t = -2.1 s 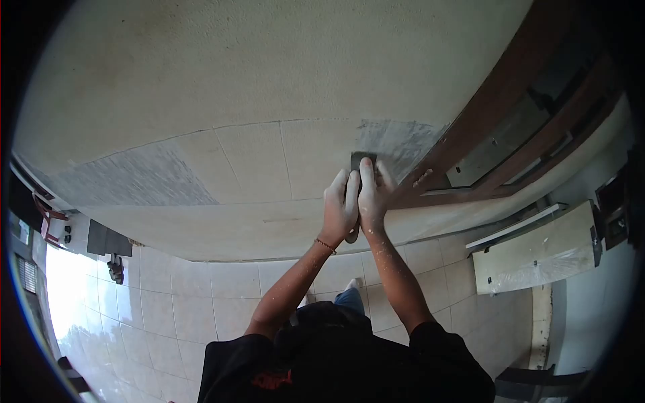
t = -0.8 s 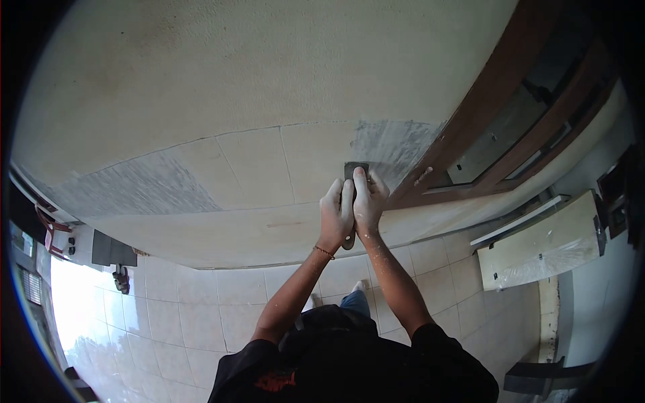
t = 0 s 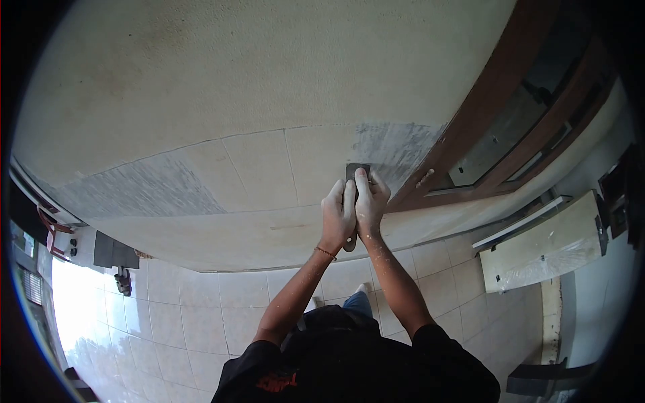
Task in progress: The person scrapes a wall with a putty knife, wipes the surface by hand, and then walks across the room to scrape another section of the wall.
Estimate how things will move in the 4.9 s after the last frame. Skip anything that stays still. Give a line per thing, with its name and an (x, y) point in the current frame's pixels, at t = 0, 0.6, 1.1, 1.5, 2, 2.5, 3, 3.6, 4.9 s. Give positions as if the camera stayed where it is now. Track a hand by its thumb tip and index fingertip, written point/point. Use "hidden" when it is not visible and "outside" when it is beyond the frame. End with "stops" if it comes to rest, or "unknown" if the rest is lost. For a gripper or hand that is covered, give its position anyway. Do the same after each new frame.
metal putty knife: (356, 196) (363, 171) (355, 187) (351, 192) (349, 199) (338, 261) (338, 258) (351, 236) (353, 210)
left hand: (353, 177)/(352, 190) (357, 157)/(358, 171) (351, 176)/(351, 188) (347, 178)/(347, 190) (343, 180)/(345, 191) (337, 247)/(339, 255) (333, 244)/(337, 253) (349, 226)/(344, 234) (349, 201)/(347, 211)
right hand: (363, 162)/(362, 181) (369, 139)/(367, 162) (362, 159)/(361, 181) (358, 163)/(359, 186) (355, 166)/(354, 185) (340, 240)/(340, 250) (343, 252)/(338, 258) (356, 227)/(354, 233) (360, 190)/(357, 204)

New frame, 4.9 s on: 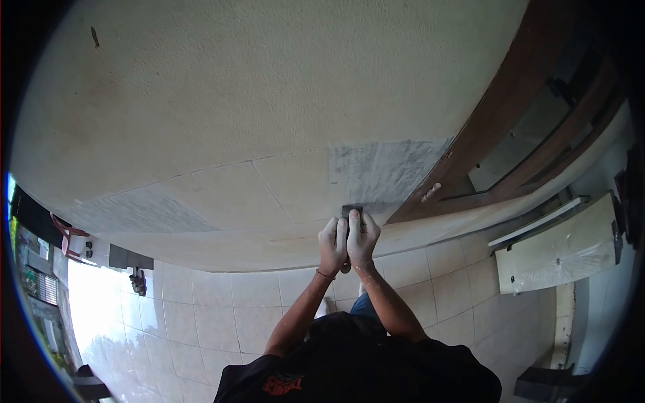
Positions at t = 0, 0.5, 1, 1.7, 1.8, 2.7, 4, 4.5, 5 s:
metal putty knife: (349, 230) (349, 221) (347, 231) (349, 218) (345, 235) (341, 240) (340, 237) (343, 225) (344, 249)
left hand: (345, 220)/(343, 229) (344, 211)/(345, 225) (343, 223)/(342, 234) (343, 206)/(343, 218) (339, 225)/(338, 235) (337, 229)/(337, 238) (334, 225)/(335, 234) (336, 211)/(338, 222) (335, 232)/(344, 237)
right hand: (355, 209)/(353, 224) (356, 201)/(356, 220) (354, 211)/(352, 226) (355, 192)/(356, 214) (350, 213)/(348, 228) (347, 219)/(344, 231) (346, 214)/(343, 229) (349, 197)/(349, 215) (345, 219)/(343, 233)

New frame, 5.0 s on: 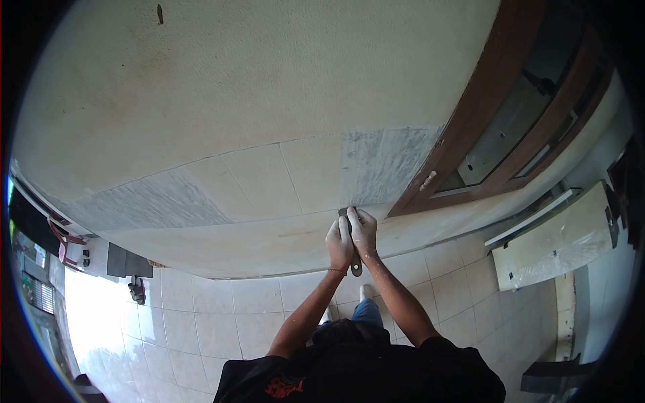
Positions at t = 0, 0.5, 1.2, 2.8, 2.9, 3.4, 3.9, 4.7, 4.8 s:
metal putty knife: (351, 237) (348, 285) (383, 295) (256, 287) (256, 292) (263, 301) (273, 322) (291, 383) (289, 377)
left hand: (343, 220)/(351, 226) (341, 272)/(337, 276) (367, 279)/(366, 282) (265, 293)/(273, 299) (264, 296)/(272, 303) (272, 306)/(277, 313) (281, 331)/(285, 326) (315, 375)/(314, 374) (304, 377)/(303, 376)
right hand: (351, 208)/(350, 222) (345, 276)/(345, 282) (384, 289)/(380, 289) (391, 168)/(429, 139) (363, 162)/(389, 136) (384, 137)/(412, 111) (359, 281)/(366, 286) (422, 386)/(410, 383) (433, 365)/(426, 361)

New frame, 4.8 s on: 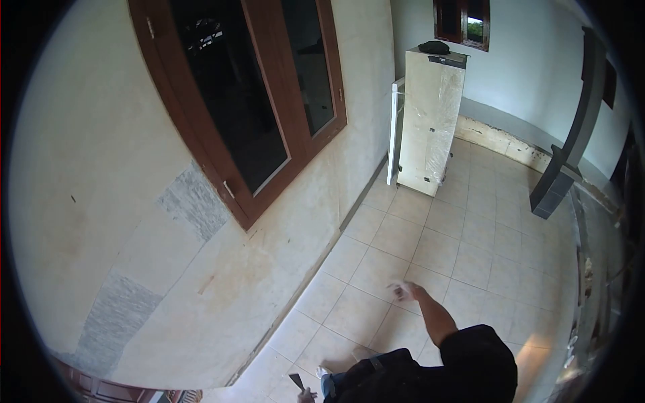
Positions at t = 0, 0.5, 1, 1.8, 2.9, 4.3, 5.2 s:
metal putty knife: (300, 387) hidden hidden (233, 327) (214, 262) (191, 232) (191, 234)
left hand: (309, 378)/(312, 380) (283, 384)/(288, 386) (263, 367)/(270, 366) (237, 331)/(244, 339) (209, 259)/(212, 264) (187, 231)/(191, 237) (185, 232)/(189, 238)
right hand: (393, 286)/(388, 289) (349, 328)/(349, 324) (273, 379)/(274, 376) (235, 313)/(237, 319) (211, 253)/(215, 258) (187, 222)/(194, 229) (186, 223)/(193, 230)

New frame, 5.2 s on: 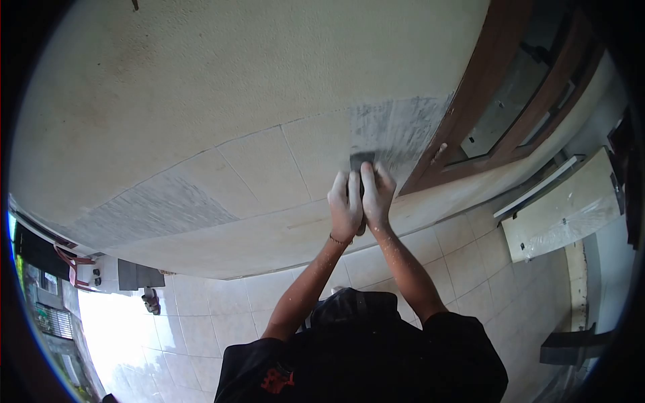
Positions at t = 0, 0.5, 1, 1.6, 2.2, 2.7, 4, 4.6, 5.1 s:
metal putty knife: (362, 185) (357, 205) (358, 185) (362, 175) (363, 158) (362, 173) (386, 279) (434, 334) (403, 262)
left hand: (354, 176)/(353, 187) (352, 193)/(351, 203) (350, 175)/(352, 188) (352, 159)/(355, 172) (351, 141)/(353, 160) (352, 155)/(354, 172) (345, 258)/(339, 264) (375, 271)/(362, 258) (321, 298)/(319, 297)
right hand: (366, 164)/(369, 182) (360, 184)/(362, 199) (361, 161)/(364, 180) (363, 147)/(366, 166) (363, 122)/(368, 146) (362, 140)/(363, 160) (386, 266)/(385, 273) (434, 327)/(433, 327) (403, 252)/(397, 249)

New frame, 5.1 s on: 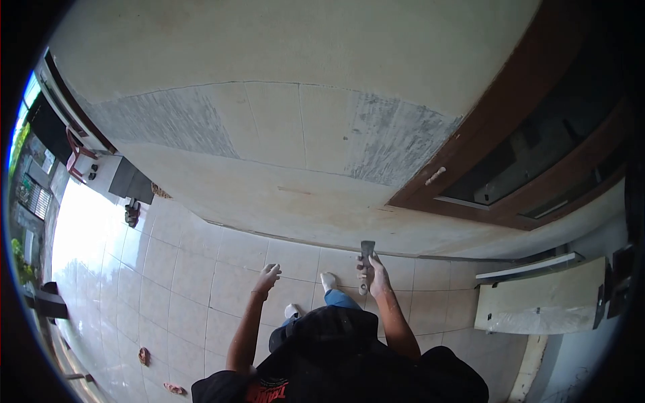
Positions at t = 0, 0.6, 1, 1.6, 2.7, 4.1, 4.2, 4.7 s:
metal putty knife: (366, 266) (364, 203) (366, 200) (365, 198) (355, 197) (326, 194) (334, 195) (311, 193)
left hand: (279, 265)/(278, 265) (367, 205)/(349, 186) (378, 199)/(350, 181) (376, 198)/(349, 179) (366, 196)/(340, 179) (336, 190)/(317, 178) (342, 192)/(320, 174) (319, 188)/(303, 176)
right hand: (370, 256)/(366, 251) (363, 191)/(352, 194) (361, 183)/(350, 189) (363, 186)/(352, 191) (354, 185)/(347, 192) (326, 181)/(320, 186) (329, 179)/(323, 183) (309, 179)/(305, 183)

